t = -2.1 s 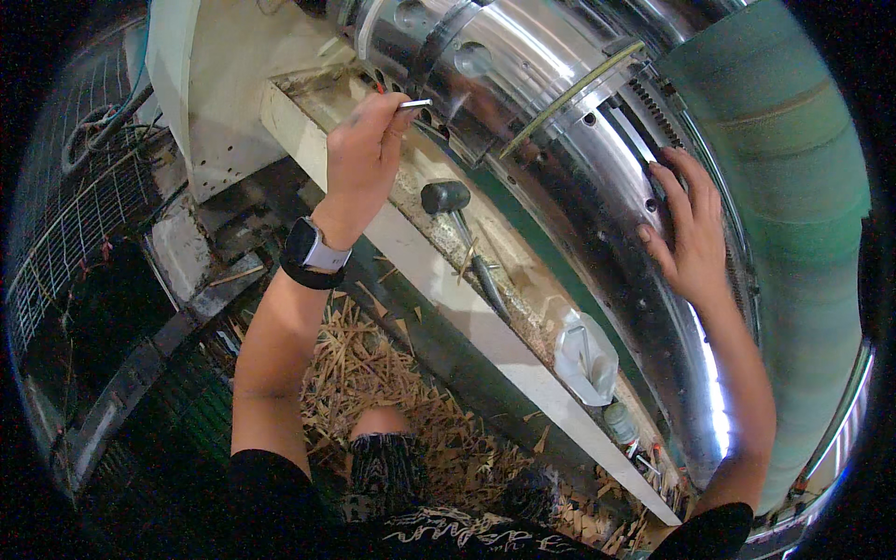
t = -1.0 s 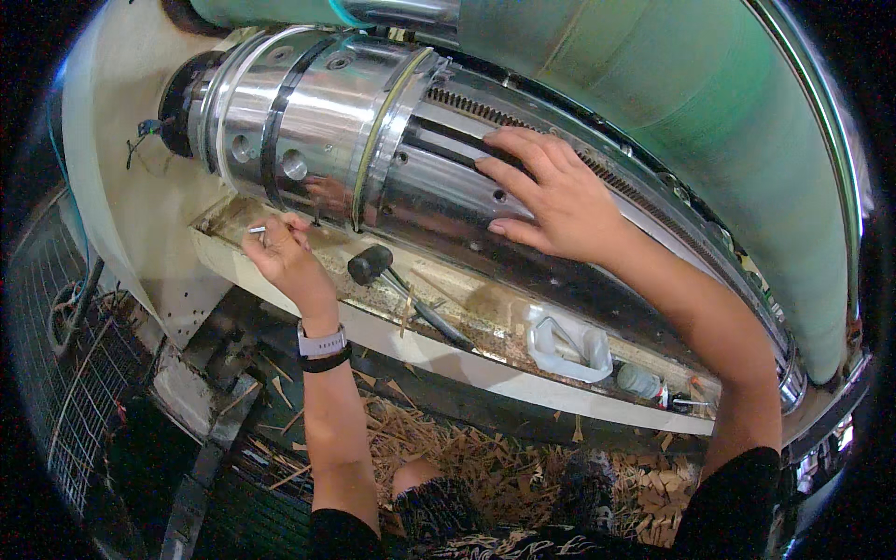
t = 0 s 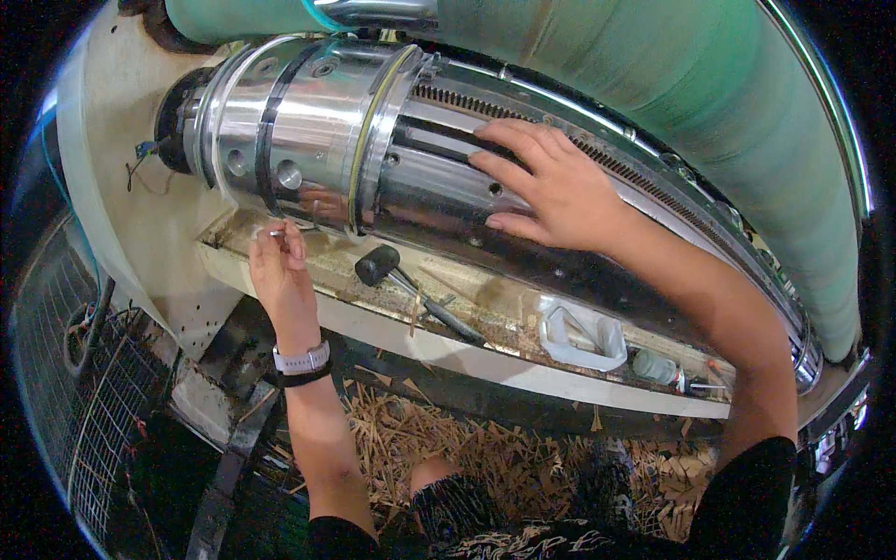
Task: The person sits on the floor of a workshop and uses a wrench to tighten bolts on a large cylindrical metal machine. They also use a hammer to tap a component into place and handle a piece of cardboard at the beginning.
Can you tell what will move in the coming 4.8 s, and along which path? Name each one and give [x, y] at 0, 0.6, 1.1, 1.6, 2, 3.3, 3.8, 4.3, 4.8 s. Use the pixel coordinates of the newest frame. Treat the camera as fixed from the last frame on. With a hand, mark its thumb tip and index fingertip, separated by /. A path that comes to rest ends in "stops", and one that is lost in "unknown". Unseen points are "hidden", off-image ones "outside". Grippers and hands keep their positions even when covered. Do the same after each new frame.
L-shaped steel hex wrench: [279, 234] [314, 236] [288, 240] [282, 238] [281, 235] [316, 246] [293, 255] [288, 239] [325, 255]
left hand: [261, 233]/[281, 228] [308, 253]/[313, 243] [269, 241]/[279, 227] [290, 230]/[292, 216] [282, 230]/[272, 236] [310, 255]/[310, 243] [314, 239]/[312, 231] [313, 233]/[304, 228] [326, 262]/[324, 275]

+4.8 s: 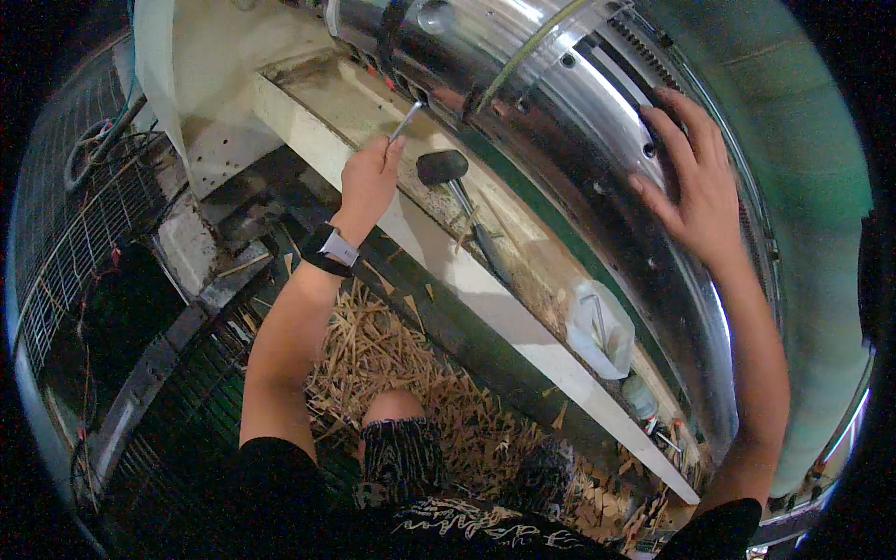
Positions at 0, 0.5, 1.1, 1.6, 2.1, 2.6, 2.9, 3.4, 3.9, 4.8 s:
L-shaped steel hex wrench: [400, 129] [380, 121] [351, 127] [348, 111] [349, 133] [374, 144] [401, 136] [419, 145] [393, 113] [473, 144]
left hand: [400, 137]/[388, 150] [388, 148]/[393, 151] [373, 153]/[377, 175] [358, 146]/[361, 163] [377, 159]/[370, 175] [390, 171]/[389, 189] [378, 146]/[378, 151] [375, 139]/[378, 148] [365, 167]/[363, 154] [364, 164]/[361, 149]
right hand: [641, 175]/[652, 108] [639, 171]/[666, 114] [568, 381]/[578, 362] [563, 369]/[578, 358] [567, 381]/[579, 365] [562, 384]/[582, 366] [571, 383]/[602, 371] [423, 194]/[442, 177] [405, 103]/[389, 110] [468, 148]/[468, 178]

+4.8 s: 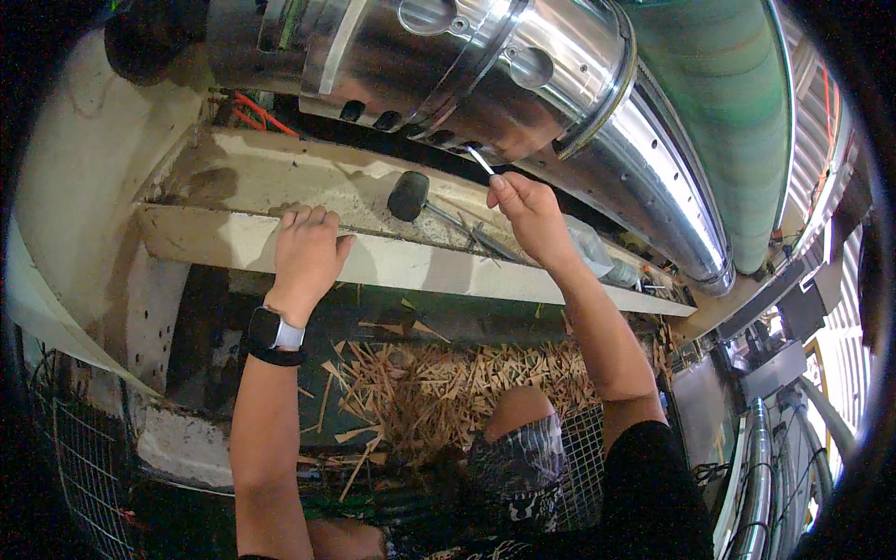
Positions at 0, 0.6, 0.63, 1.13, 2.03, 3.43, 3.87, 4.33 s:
L-shaped steel hex wrench: [490, 172] [442, 183] [439, 178] [483, 181] [471, 201] [535, 203] [518, 150] [490, 154]
right hand: [494, 180]/[497, 206] [435, 167]/[409, 193] [431, 165]/[404, 192] [488, 186]/[481, 219] [468, 190]/[456, 230] [502, 209]/[491, 197] [484, 146]/[485, 139] [459, 151]/[460, 138]

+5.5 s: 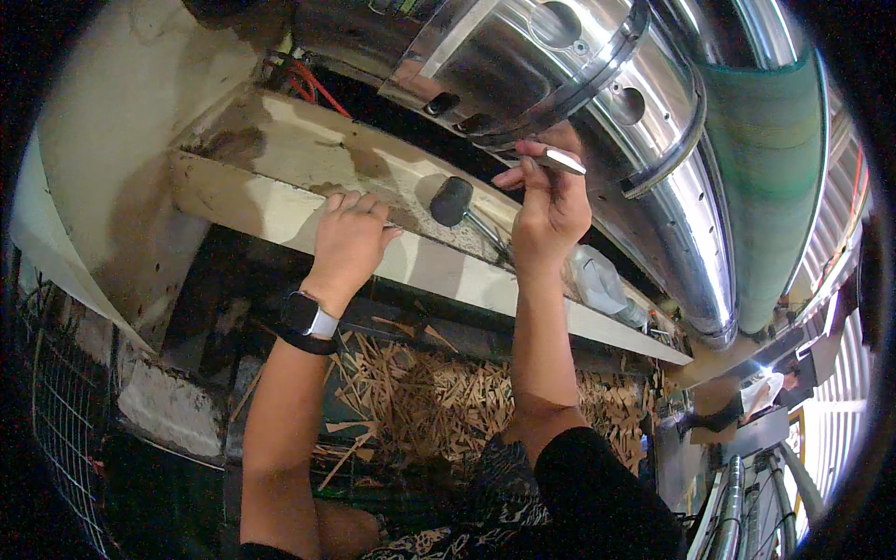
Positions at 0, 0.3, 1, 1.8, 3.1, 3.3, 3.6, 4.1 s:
L-shaped steel hex wrench: [552, 161] [585, 192] [536, 184] [511, 195] [566, 181] [540, 164] [513, 154] [527, 145]
right hand: [527, 164]/[526, 150] [546, 178]/[551, 170] [533, 202]/[542, 207] [511, 201]/[486, 228] [515, 178]/[517, 162] [508, 150]/[507, 137] [491, 134]/[500, 129] [498, 132]/[505, 120]

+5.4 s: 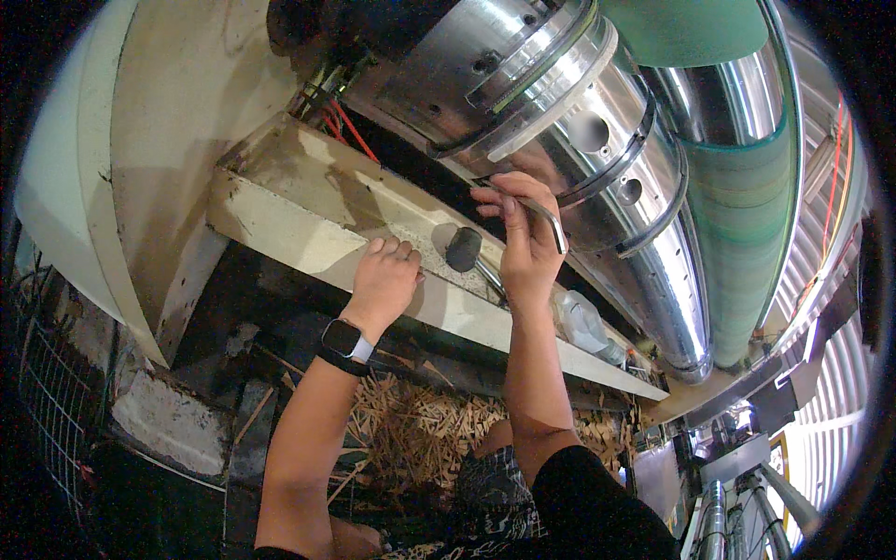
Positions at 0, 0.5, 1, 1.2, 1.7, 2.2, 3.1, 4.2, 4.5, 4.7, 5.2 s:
L-shaped steel hex wrench: [532, 206] [525, 201] [528, 210] [534, 203] [610, 215] [521, 227] [517, 222] [510, 241] [519, 228] [522, 220] [490, 224]
right hand: [503, 198]/[507, 192] [500, 196]/[502, 179] [497, 193]/[504, 178] [513, 197]/[506, 182] [571, 200]/[575, 196] [524, 239]/[515, 252] [526, 232]/[522, 248] [509, 247]/[479, 275] [524, 231]/[503, 268] [528, 222]/[515, 261] [489, 215]/[453, 234]

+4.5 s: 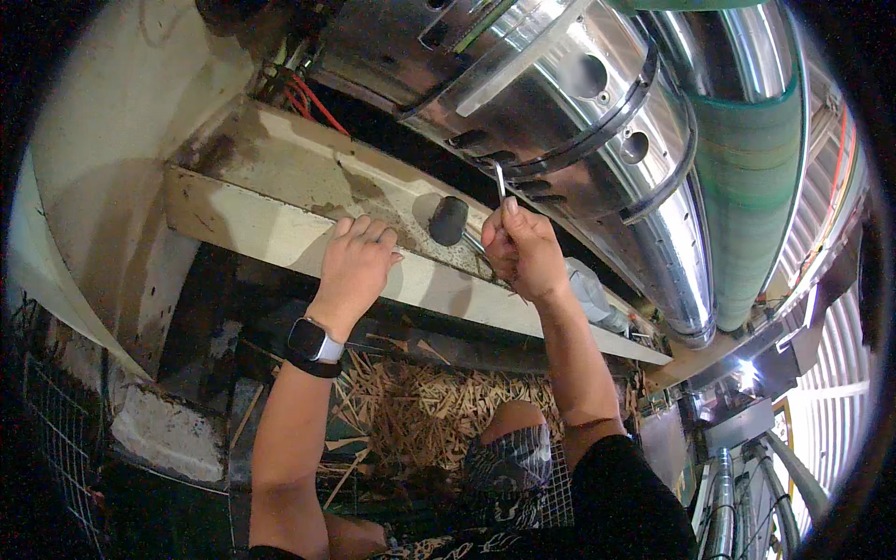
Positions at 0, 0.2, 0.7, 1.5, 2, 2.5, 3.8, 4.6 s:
L-shaped steel hex wrench: [503, 195] [506, 185] [467, 191] [449, 226] [495, 199] [497, 198] [445, 214] [544, 172]
right hand: [509, 198]/[487, 241] [513, 187]/[500, 232] [466, 181]/[425, 207] [459, 244]/[441, 255] [502, 210]/[494, 236] [501, 211]/[491, 237] [461, 199]/[423, 209] [509, 170]/[510, 153]

